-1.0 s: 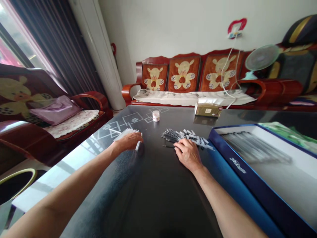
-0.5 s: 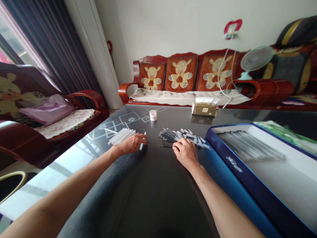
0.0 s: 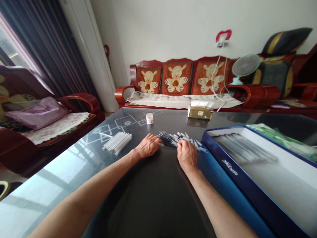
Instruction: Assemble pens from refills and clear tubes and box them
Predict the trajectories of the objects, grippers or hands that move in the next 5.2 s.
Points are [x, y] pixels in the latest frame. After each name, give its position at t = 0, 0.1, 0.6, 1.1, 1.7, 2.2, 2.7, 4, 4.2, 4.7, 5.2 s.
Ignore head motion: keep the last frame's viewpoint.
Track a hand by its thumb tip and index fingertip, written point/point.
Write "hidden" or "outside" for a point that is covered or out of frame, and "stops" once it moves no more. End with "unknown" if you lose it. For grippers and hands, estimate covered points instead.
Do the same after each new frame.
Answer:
left hand: [159, 145]/[160, 144] [161, 143]/[163, 142] [163, 141]/[164, 138] [169, 147]/[169, 146] [168, 147]/[172, 142] [166, 145]/[170, 142] [167, 145]/[170, 142] [170, 148]/[172, 146] stops
right hand: [179, 144]/[178, 144] [181, 143]/[179, 141] [181, 145]/[176, 142] [176, 145]/[174, 141] [178, 144]/[174, 142] [199, 143]/[195, 140] [189, 146]/[187, 145] [174, 147]/[172, 146] [174, 147]/[172, 146] [174, 148]/[172, 146] [174, 145]/[173, 150]

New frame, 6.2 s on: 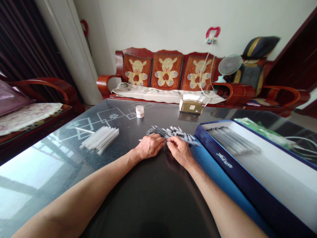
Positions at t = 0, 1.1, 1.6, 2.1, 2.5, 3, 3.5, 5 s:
clear pen tube: [152, 141] hidden [160, 132] [154, 135] hidden hidden hidden [162, 141]
clear pen cap: hidden hidden hidden hidden hidden [193, 141] [171, 138] [166, 142]
left hand: [164, 143]/[164, 143] [163, 139]/[160, 139] [164, 134]/[163, 128] [159, 137]/[161, 132] [162, 140]/[163, 136] [163, 141]/[163, 137] [164, 142]/[164, 141] [163, 143]/[160, 146]
right hand: [169, 142]/[167, 143] [171, 139]/[170, 141] [162, 149]/[162, 148] [180, 136]/[178, 136] [198, 138]/[195, 135] [191, 140]/[190, 138] [172, 138]/[173, 137] [168, 142]/[165, 140]

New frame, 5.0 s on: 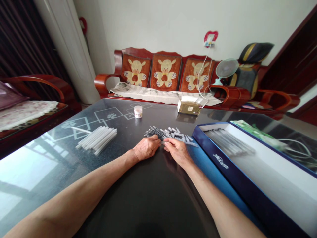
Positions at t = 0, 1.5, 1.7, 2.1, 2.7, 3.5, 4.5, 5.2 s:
left hand: [161, 144]/[158, 147] [159, 141]/[163, 140] [159, 142]/[163, 141] [160, 143]/[166, 138] [155, 138]/[162, 128] [151, 135]/[154, 134] unknown
right hand: [166, 143]/[163, 141] [166, 142]/[162, 141] [166, 144]/[162, 141] [165, 142]/[164, 144] [255, 134]/[254, 136] [191, 128]/[191, 131] [162, 145]/[157, 143] [161, 145]/[159, 147]

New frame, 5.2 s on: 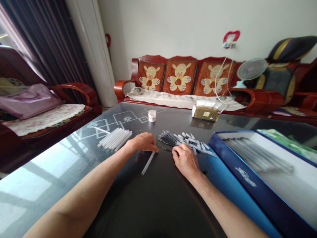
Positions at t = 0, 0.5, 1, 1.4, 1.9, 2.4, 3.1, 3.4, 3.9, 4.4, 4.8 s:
clear pen tube: [150, 160] [157, 145] [158, 144] [158, 143] [155, 143] [157, 143] [158, 144] stops
black pen refill: [171, 151] hidden hidden hidden [189, 147] [182, 144] [177, 143] hidden hidden hidden hidden
small black pen end plug: [205, 172] [205, 172] [205, 172] [205, 172] [205, 172] [205, 172] [205, 172] [205, 172] [205, 172] [181, 146] [177, 144]
left hand: [157, 150]/[151, 150] [156, 135]/[157, 133] unknown
right hand: [174, 150]/[172, 153] [181, 148]/[175, 145] [176, 148]/[173, 147] [177, 147]/[174, 145] [182, 144]/[178, 141] [181, 143]/[180, 142] [183, 140]/[184, 141] [177, 145]/[172, 143] [209, 168]/[204, 165] [182, 146]/[181, 145] [178, 144]/[179, 142]

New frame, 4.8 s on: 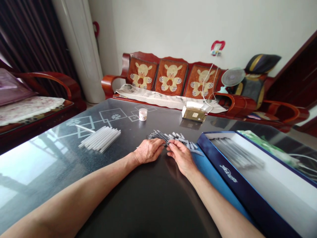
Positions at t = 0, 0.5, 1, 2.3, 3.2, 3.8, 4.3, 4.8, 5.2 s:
clear pen tube: [149, 145] [149, 147] [149, 147] [151, 143] [151, 143] [158, 136] [156, 134] [157, 139] [158, 142]
clear pen cap: hidden hidden hidden hidden hidden hidden hidden [183, 152] [176, 142]
left hand: [163, 147]/[165, 145] [163, 148]/[164, 146] [163, 148]/[164, 147] [164, 147]/[164, 147] [164, 149]/[165, 148] [161, 136]/[159, 144] [159, 137]/[162, 135] [163, 147]/[162, 146] [163, 148]/[166, 144]
right hand: [169, 144]/[170, 142] [167, 146]/[167, 143] [167, 146]/[166, 143] [167, 142]/[166, 147] [167, 142]/[165, 149] [164, 146]/[163, 149] [173, 145]/[169, 144] [186, 151]/[185, 150] [175, 142]/[174, 140]

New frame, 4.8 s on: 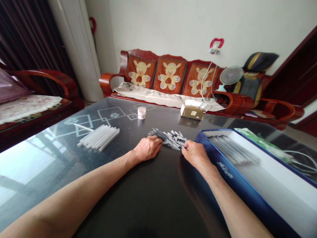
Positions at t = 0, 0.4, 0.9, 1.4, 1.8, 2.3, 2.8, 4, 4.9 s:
clear pen tube: [156, 137] [157, 140] [158, 145] [158, 145] [158, 146] [157, 146] [157, 144] [159, 144] hidden
clear pen cap: [181, 150] [174, 140] [168, 143] [167, 143] [166, 144] [165, 146] [166, 144] [165, 146] hidden
left hand: [161, 145]/[161, 144] [162, 146]/[164, 142] [162, 146]/[164, 144] [162, 146]/[161, 147] [162, 147]/[159, 149] [162, 148]/[159, 150] [162, 146]/[159, 148] [163, 146]/[161, 143] [157, 139]/[163, 132]
right hand: [185, 148]/[183, 147] [174, 140]/[172, 138] [170, 142]/[172, 141] [169, 143]/[171, 142] [167, 144]/[169, 143] [167, 147]/[165, 145] [165, 145]/[164, 143] [163, 144]/[164, 145] [260, 150]/[257, 153]

